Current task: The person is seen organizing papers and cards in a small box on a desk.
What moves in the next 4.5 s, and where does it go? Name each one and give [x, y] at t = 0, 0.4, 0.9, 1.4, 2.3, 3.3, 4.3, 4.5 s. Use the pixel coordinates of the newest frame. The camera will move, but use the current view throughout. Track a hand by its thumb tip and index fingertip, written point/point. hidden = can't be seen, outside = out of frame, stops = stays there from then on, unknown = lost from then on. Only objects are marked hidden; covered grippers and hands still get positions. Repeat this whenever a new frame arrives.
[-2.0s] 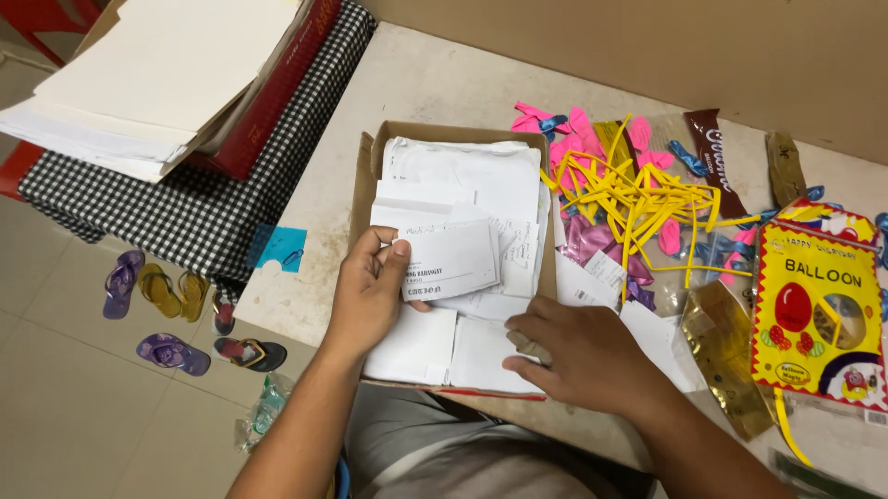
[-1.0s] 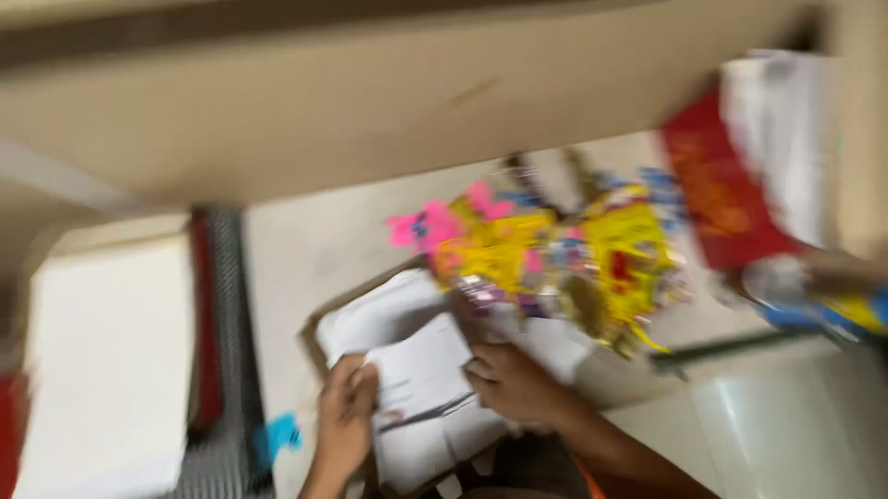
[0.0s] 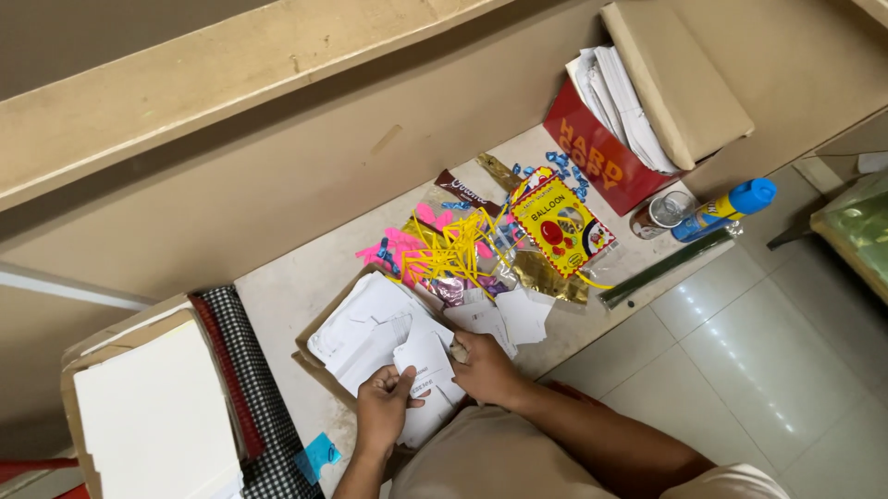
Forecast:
beige cloth rag: [459, 355] [475, 395] [504, 365] [505, 362] [501, 378] [519, 349] [469, 377] [446, 407]
white card with bold print: [420, 365] [406, 369] [393, 368] [404, 383] [433, 402] [433, 425] hidden hidden
white printed paper slip: [436, 337] [432, 330] [468, 310] [464, 309] [454, 338] [473, 344] [440, 376] [428, 368]
left hand: [412, 368]/[417, 371] [384, 378]/[396, 387] [370, 384]/[363, 392] [382, 400]/[380, 403] [428, 418]/[416, 390] [413, 445]/[421, 423] [410, 370]/[414, 360] [419, 376]/[427, 365]
right hand: [452, 362]/[451, 355] [435, 351]/[437, 343] [479, 320]/[493, 327] [478, 317]/[485, 321] [468, 342]/[481, 344] [486, 328]/[483, 326] [448, 370]/[449, 366] [426, 416]/[424, 408]

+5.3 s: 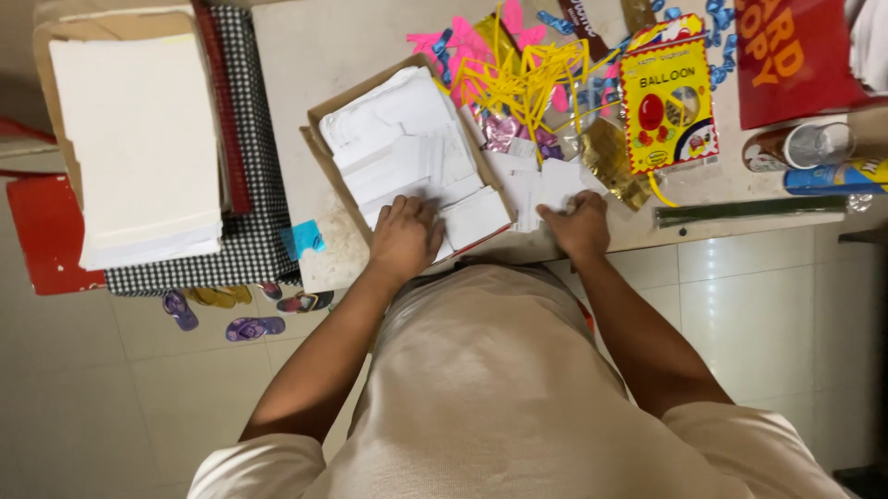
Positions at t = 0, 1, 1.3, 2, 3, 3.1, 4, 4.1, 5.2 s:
beige cloth rag: hidden hidden [612, 185] [565, 219] [489, 263] [496, 259] [513, 229] [510, 231] [463, 223]
small bunch of white cards: [566, 184] [577, 175] [580, 177] [528, 172] [450, 219] [453, 216] [365, 236] [375, 237] hidden
left hand: [438, 230]/[430, 208] [571, 195]/[569, 187] [568, 191]/[565, 180] [510, 173]/[525, 175] [415, 227]/[427, 229] [413, 226]/[426, 225] [348, 249]/[355, 237] [357, 249]/[365, 239] [415, 261]/[411, 234]
right hand: [540, 210]/[579, 201] [585, 197]/[606, 179] [596, 184]/[609, 172] [554, 169]/[544, 158] [463, 215]/[464, 216] [469, 210]/[471, 211] [465, 207]/[456, 207] [466, 209]/[457, 208] [451, 220]/[445, 209]

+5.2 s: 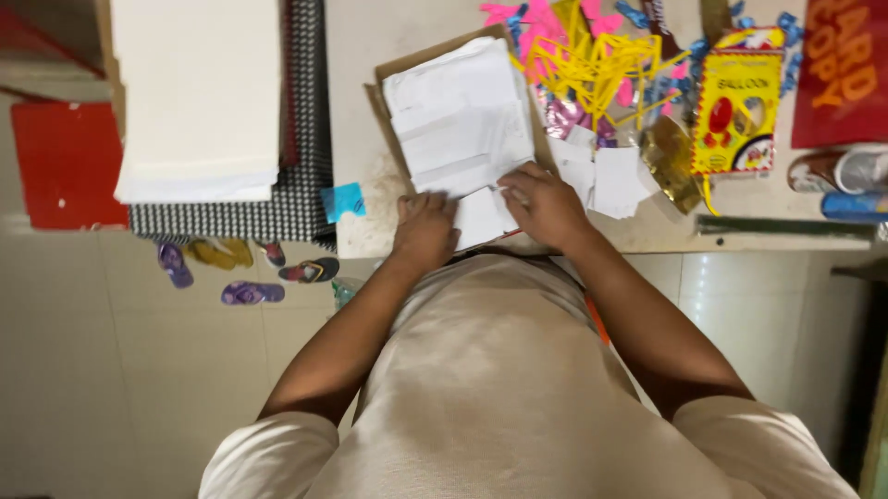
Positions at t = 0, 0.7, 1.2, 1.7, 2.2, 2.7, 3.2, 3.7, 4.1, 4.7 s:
beige cloth rag: [519, 202] hidden hidden [653, 181] [569, 206] [578, 226] [641, 205] [642, 207] [644, 209] [576, 208]
small white card: [616, 180] [654, 169] [658, 180] [606, 177] [490, 224] [501, 229] [501, 229] [501, 229] [501, 229] hidden
small white card: hidden hidden hidden hidden hidden [636, 186] [636, 186] [629, 188] [644, 214] [482, 236]
left hand: [456, 236]/[455, 208] [609, 206]/[610, 191] [640, 184]/[647, 156] [585, 172]/[588, 171] [473, 225]/[474, 215] [507, 249]/[503, 220] [528, 241]/[539, 204] [623, 232]/[619, 215] [639, 216]/[635, 183] [454, 232]/[454, 223]
right hand: [507, 198]/[502, 186] [622, 195]/[656, 181] [639, 189]/[639, 180] [636, 184]/[631, 180] [556, 210]/[558, 205] [563, 224]/[563, 220] [623, 200]/[632, 192] [611, 204]/[631, 190] [628, 212]/[631, 207] [562, 222]/[559, 215]

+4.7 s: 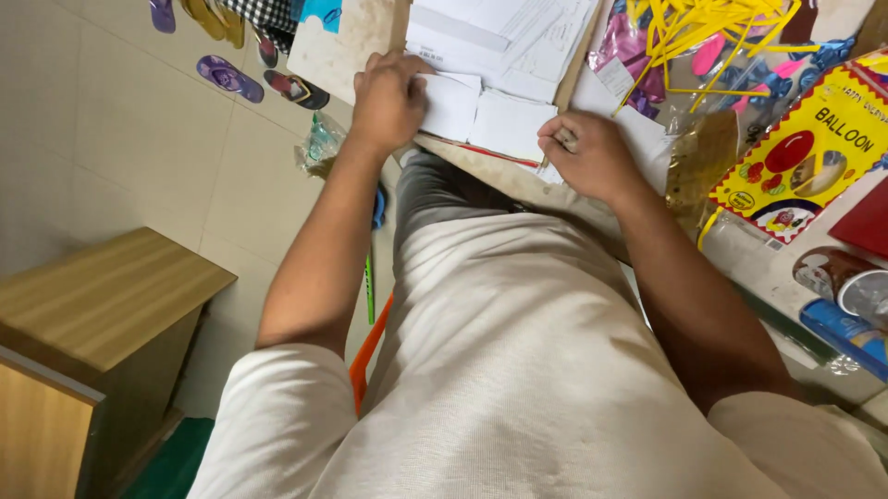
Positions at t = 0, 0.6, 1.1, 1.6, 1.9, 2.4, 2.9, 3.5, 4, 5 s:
beige cloth rag: [565, 140] [609, 243] [653, 193] [653, 244] [642, 254] [630, 247] [584, 222] [508, 190] hidden hidden
blank white paper slips: hidden [631, 167] [621, 174] [644, 192] [635, 200] [627, 200] [572, 185] [492, 147] [512, 112] [532, 133]
left hand: [419, 81]/[425, 70] [458, 98]/[471, 65] [571, 169]/[592, 145] [654, 185]/[688, 145] [659, 188]/[688, 161] [652, 175]/[668, 163] [584, 143]/[575, 137] [466, 93]/[465, 88] [419, 82]/[416, 79] [403, 90]/[425, 55]
right hand: [541, 146]/[545, 139] [627, 172]/[661, 178] [635, 179]/[655, 186] [651, 190]/[663, 186] [665, 184]/[652, 189] [667, 178]/[648, 172] [610, 137]/[582, 139] [515, 112]/[504, 116] [525, 75]/[529, 86] [426, 108]/[437, 71]

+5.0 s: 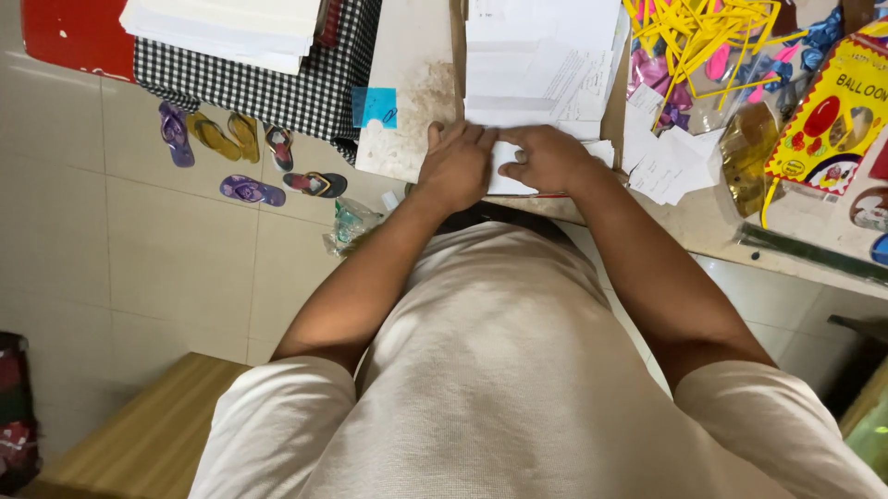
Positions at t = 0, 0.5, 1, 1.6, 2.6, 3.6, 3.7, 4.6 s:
beige cloth rag: hidden [699, 225] [706, 212] [714, 197] hidden hidden hidden [608, 130]
white slip with fine print: hidden [677, 163] [666, 169] [593, 170] [540, 172] [533, 164] [535, 166] hidden
white square paper slip: hidden hidden hidden hidden [661, 183] [641, 134] [597, 139] hidden
left hand: [481, 163]/[494, 128] [562, 161]/[558, 139] [669, 185]/[667, 172] [596, 148]/[598, 144] [533, 182]/[532, 150] [558, 121]/[534, 133] [553, 112]/[536, 135] [581, 164]/[595, 128]
right hand: [504, 173]/[500, 137] [713, 148]/[711, 142] [692, 170]/[703, 166] [678, 197]/[688, 179] [665, 185]/[706, 164] [653, 147]/[666, 132] [610, 155]/[623, 139] [672, 64]/[637, 81]

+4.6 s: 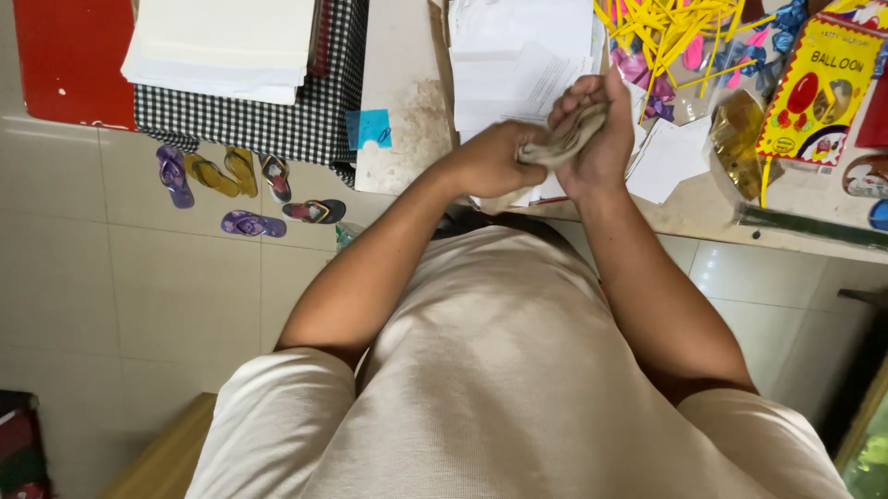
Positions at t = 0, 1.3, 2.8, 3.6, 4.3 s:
beige cloth rag: [562, 141] [832, 233] [723, 223] [420, 88] [420, 88]
white square paper slip: hidden [521, 150] [521, 150] [530, 146] [538, 142]
left hand: [542, 177]/[552, 140] [813, 222]/[825, 210] [675, 225]/[695, 201] [559, 120]/[557, 96] [538, 147]/[527, 110]
right hand: [615, 72]/[584, 91] [603, 213]/[583, 237] [454, 227]/[428, 231] [662, 162]/[691, 153] [646, 173]/[685, 137]

